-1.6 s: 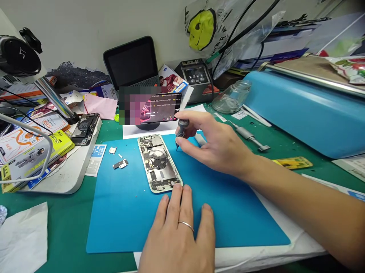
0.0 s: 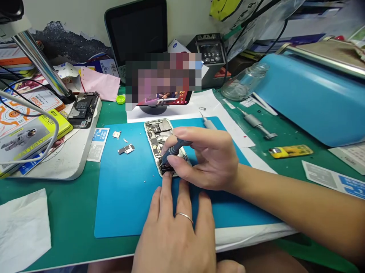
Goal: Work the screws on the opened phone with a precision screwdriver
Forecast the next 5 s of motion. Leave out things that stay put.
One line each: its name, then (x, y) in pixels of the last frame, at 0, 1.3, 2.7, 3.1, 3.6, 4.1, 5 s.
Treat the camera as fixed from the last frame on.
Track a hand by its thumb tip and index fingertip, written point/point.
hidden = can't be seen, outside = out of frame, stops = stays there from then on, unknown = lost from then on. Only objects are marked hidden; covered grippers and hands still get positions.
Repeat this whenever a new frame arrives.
dark gray precision screwdriver: (173, 150) (172, 153) (170, 152) (170, 152) (170, 151) (171, 152) (174, 141)
left hand: (223, 262)/(204, 194) (225, 263)/(204, 193) (223, 260)/(207, 195) outside/(205, 194) outside/(206, 196) outside/(203, 195) (245, 272)/(205, 194)
right hand: (169, 157)/(170, 138) (169, 159)/(168, 149) (168, 156)/(164, 146) (163, 161)/(161, 146) (168, 157)/(165, 144) (163, 162)/(164, 143) (170, 152)/(174, 118)

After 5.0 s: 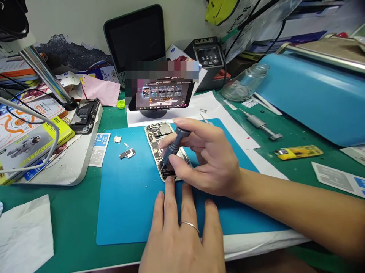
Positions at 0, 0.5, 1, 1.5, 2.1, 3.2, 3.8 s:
left hand: outside/(209, 199) outside/(211, 198) (224, 233)/(192, 184) (225, 223)/(192, 172) (226, 219)/(190, 170) (215, 208)/(175, 163) (218, 213)/(176, 161)
right hand: (171, 156)/(172, 123) (168, 159)/(173, 130) (163, 165)/(170, 148) (163, 161)/(168, 147) (161, 158)/(168, 139) (162, 157)/(170, 137) (164, 153)/(176, 135)

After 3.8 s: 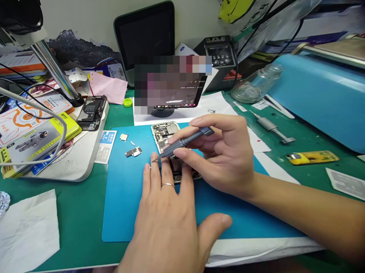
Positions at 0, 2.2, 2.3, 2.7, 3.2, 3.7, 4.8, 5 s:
dark gray precision screwdriver: (184, 142) (207, 139) (214, 133) stops
light gray precision screwdriver: hidden hidden hidden (219, 132) (207, 147) (209, 142) (214, 131) (241, 107)
left hand: (227, 216)/(183, 161) (287, 263)/(316, 237) (276, 244)/(261, 196) (258, 244)/(223, 187) unknown
right hand: (174, 152)/(190, 133) (198, 131)/(190, 137) (204, 116)/(194, 120) (211, 123)/(203, 123) (199, 131)/(196, 138) (199, 128)/(194, 137) (205, 117)/(197, 126) (220, 97)/(207, 105)

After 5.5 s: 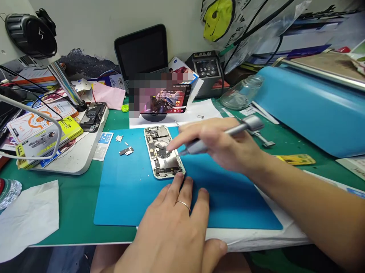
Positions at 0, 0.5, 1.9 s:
light gray precision screwdriver: (220, 136) (173, 161) (214, 139)
left hand: (229, 241)/(206, 189) (228, 243)/(206, 195) (167, 169)/(172, 170)
right hand: (201, 128)/(174, 147) (153, 176)/(156, 172) (201, 134)/(207, 126)

